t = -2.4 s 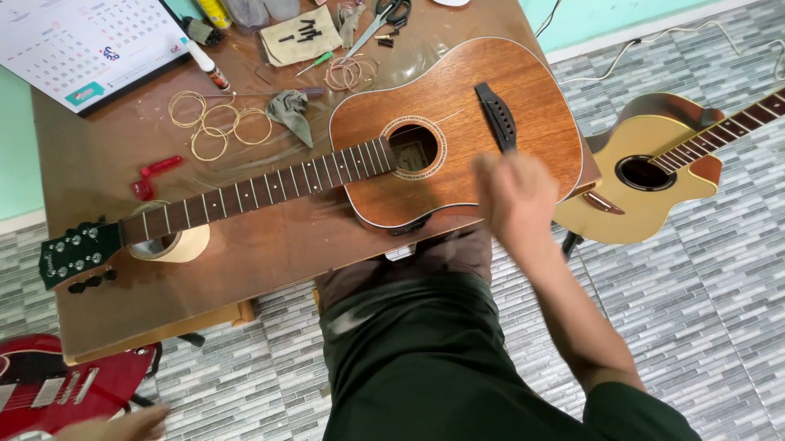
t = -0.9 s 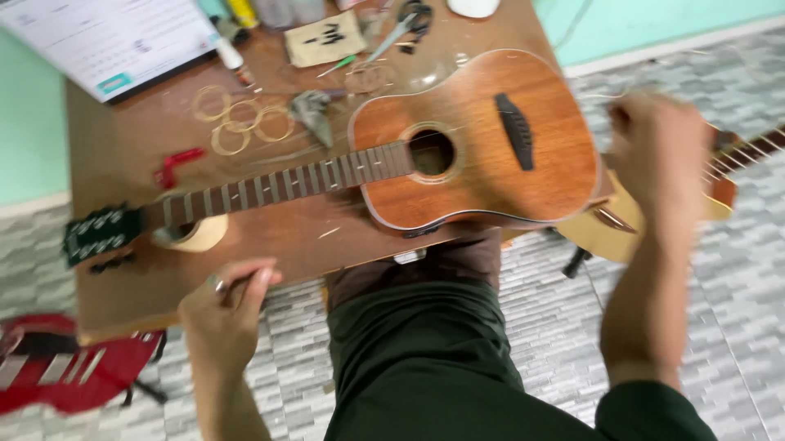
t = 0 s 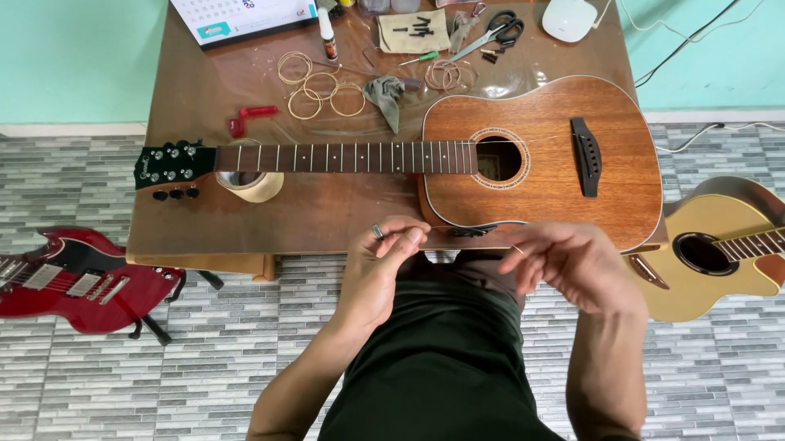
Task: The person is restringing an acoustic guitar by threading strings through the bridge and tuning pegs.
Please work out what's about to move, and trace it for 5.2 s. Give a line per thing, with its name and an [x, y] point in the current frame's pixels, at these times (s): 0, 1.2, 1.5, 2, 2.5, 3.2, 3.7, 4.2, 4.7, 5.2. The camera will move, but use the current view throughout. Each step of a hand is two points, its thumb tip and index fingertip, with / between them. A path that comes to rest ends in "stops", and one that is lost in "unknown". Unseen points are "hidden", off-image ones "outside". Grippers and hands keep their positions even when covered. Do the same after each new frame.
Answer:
thin metal guitar string: [505, 245] [471, 266] [466, 264] [460, 275] [473, 274] [481, 303] [462, 287] [465, 298] [468, 303] [464, 309]
left hand: [419, 233]/[423, 227] [454, 267]/[464, 273] [452, 258]/[458, 265] [406, 223]/[466, 279] [478, 277]/[478, 246] [476, 307]/[484, 242] [474, 280]/[453, 253] [464, 289]/[459, 285] [480, 301]/[469, 297] [477, 299]/[466, 295]
right hand: [586, 237]/[503, 238] [473, 253]/[456, 242] [472, 249]/[459, 248] [485, 256]/[485, 262] [481, 268]/[482, 274] [471, 257]/[468, 263] [470, 260]/[469, 275] [465, 266]/[466, 280] [469, 267]/[466, 280] [461, 276]/[452, 287]

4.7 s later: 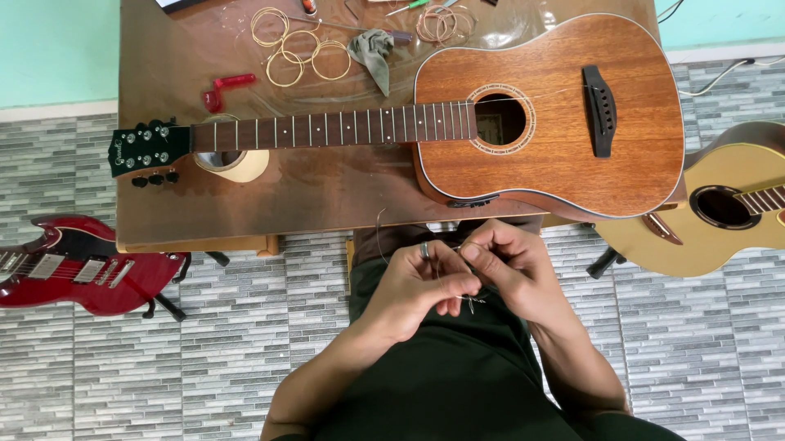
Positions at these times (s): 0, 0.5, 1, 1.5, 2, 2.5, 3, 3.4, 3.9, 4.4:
thin metal guitar string: [466, 284] [462, 291] [473, 283] [471, 267] [462, 270] [468, 269] [468, 269] [464, 271] stops
left hand: [479, 282]/[467, 276] [476, 278]/[464, 274] [451, 271]/[448, 259] [467, 275]/[463, 256] [452, 236]/[436, 227] [448, 275]/[448, 261] [450, 271]/[448, 263] [450, 270]/[453, 267] [450, 265]/[457, 264] [451, 270]/[456, 271]
right hand: [466, 247]/[463, 262] [458, 257]/[447, 269] [474, 259]/[469, 258] [486, 247]/[484, 239] [476, 256]/[467, 260] [500, 248]/[487, 248] [490, 282]/[488, 274] [460, 280]/[473, 255] [466, 271]/[466, 258] [461, 281]/[461, 275]

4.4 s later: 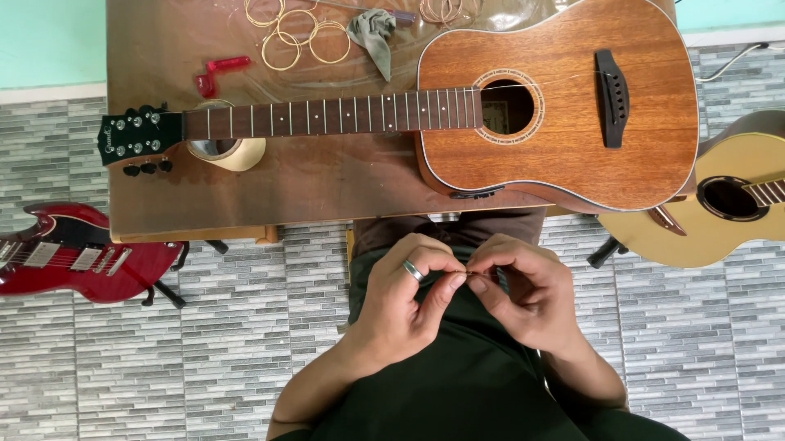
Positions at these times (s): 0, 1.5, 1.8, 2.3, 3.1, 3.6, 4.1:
left hand: [458, 268]/[463, 269] [465, 276]/[458, 288] [467, 278]/[459, 287] [457, 279]/[463, 277] [467, 281]/[466, 282] [466, 277]/[466, 275] [468, 268]/[464, 270]
right hand: [467, 278]/[467, 272] [471, 276]/[481, 286] [472, 277]/[481, 287] [480, 274]/[486, 286] [481, 277]/[488, 289] [480, 275]/[487, 285] [487, 271]/[489, 269]

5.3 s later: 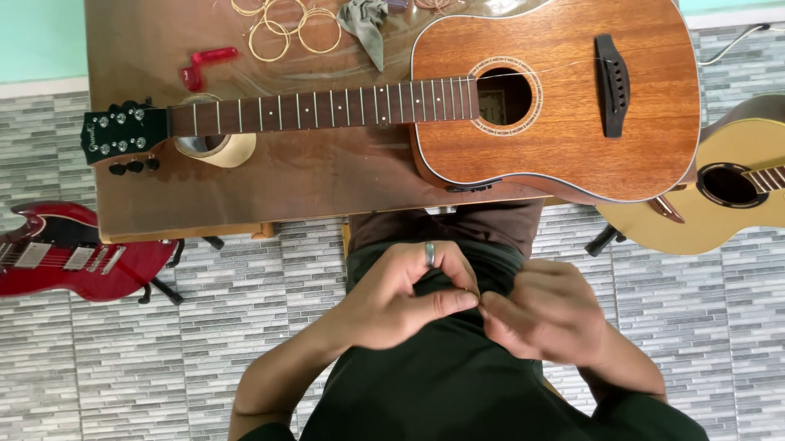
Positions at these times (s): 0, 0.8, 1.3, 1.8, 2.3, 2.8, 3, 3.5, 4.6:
thin metal guitar string: [478, 301] [485, 274] [478, 311] [492, 287] [488, 278] [493, 245] [487, 250] [493, 258] [484, 255]
left hand: [475, 299]/[467, 299] [476, 278]/[484, 287] [479, 295]/[471, 297] [477, 286]/[479, 285] [482, 278]/[486, 281] [467, 254]/[470, 256] [466, 253]/[469, 253] [459, 265]/[471, 266] [469, 255]/[472, 248]
right hand: [486, 310]/[486, 297] [488, 286]/[493, 284] [487, 303]/[491, 303] [513, 303]/[497, 289] [490, 290]/[489, 284] [474, 273]/[524, 226] [478, 254]/[495, 226] [480, 276]/[520, 244] [474, 247]/[468, 237]

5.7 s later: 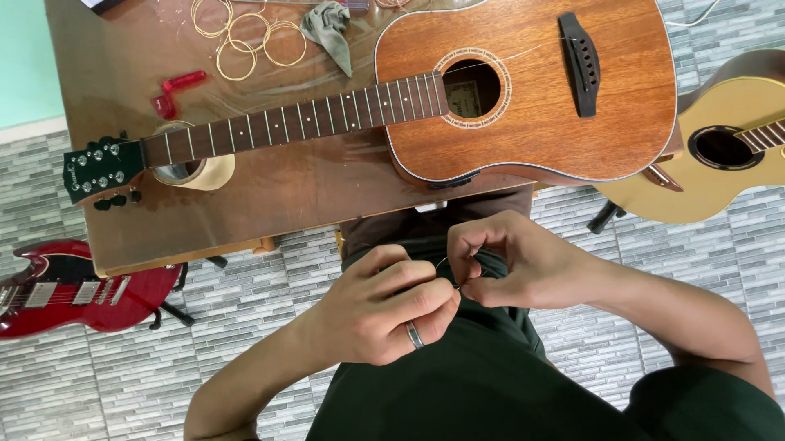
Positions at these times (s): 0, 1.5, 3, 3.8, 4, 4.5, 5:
thin metal guitar string: [451, 276] [459, 282] [460, 285] [458, 277] [449, 299] [439, 245] [432, 256]
left hand: [446, 290]/[443, 296] [456, 280]/[443, 290] [432, 272]/[429, 274] [436, 261]/[461, 273] [450, 312]/[460, 300] [424, 239]/[390, 205] [402, 241]/[430, 236]
right hand: [473, 290]/[473, 292] [476, 294]/[481, 288] [474, 272]/[472, 262] [473, 248]/[454, 235] [469, 257]/[451, 246] [464, 254]/[461, 231] [454, 228]/[442, 217]

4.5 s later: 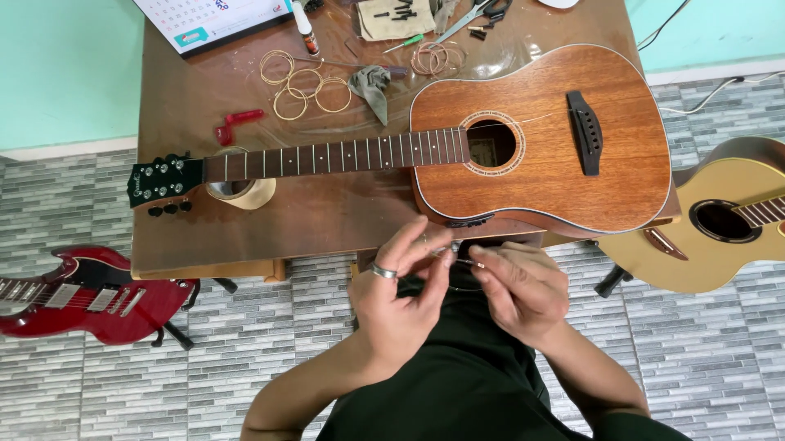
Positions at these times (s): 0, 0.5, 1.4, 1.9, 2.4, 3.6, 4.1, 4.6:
thin metal guitar string: [459, 262] [452, 270] [456, 251] [456, 261] [459, 256] [463, 246] [458, 252] [455, 250]
left hand: [446, 255]/[422, 221] [431, 249]/[454, 250] [447, 245]/[458, 263] [440, 243]/[452, 269] [435, 230]/[451, 249] [434, 221]/[431, 211] [443, 237]/[449, 231] [453, 233]/[462, 220]
right hand: [480, 274]/[478, 253] [472, 250]/[462, 240] [471, 275]/[462, 267] [458, 246]/[448, 244] [472, 220]/[459, 219] [486, 222]/[471, 232] [464, 225]/[453, 229] [466, 226]/[457, 235]

